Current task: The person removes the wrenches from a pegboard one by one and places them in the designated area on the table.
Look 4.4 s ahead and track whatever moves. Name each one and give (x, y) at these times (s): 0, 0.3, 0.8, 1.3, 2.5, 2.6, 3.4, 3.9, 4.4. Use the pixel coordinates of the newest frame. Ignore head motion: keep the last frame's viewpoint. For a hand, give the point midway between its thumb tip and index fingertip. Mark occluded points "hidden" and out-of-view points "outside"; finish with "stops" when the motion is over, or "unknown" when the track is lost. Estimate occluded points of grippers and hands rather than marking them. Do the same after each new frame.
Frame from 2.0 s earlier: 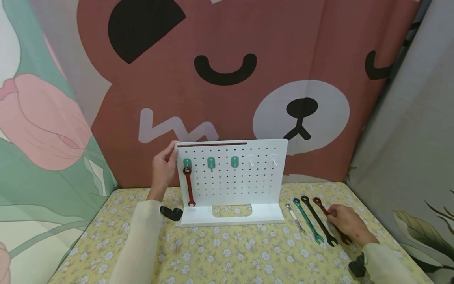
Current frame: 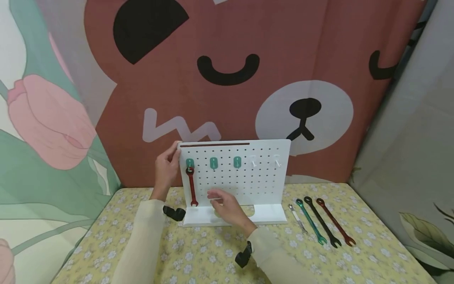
red combination wrench: (192, 187) (192, 187) (191, 187) (190, 193) (192, 193) (193, 194) (224, 208) (256, 220) (294, 220)
right hand: (210, 198) (201, 196) (193, 195) (190, 199) (192, 194) (193, 195) (224, 210) (257, 221) (295, 217)

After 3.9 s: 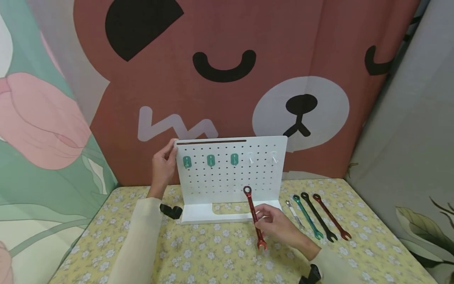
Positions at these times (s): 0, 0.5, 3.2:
red combination wrench: (254, 217) (291, 216) (342, 213)
right hand: (255, 217) (292, 213) (340, 209)

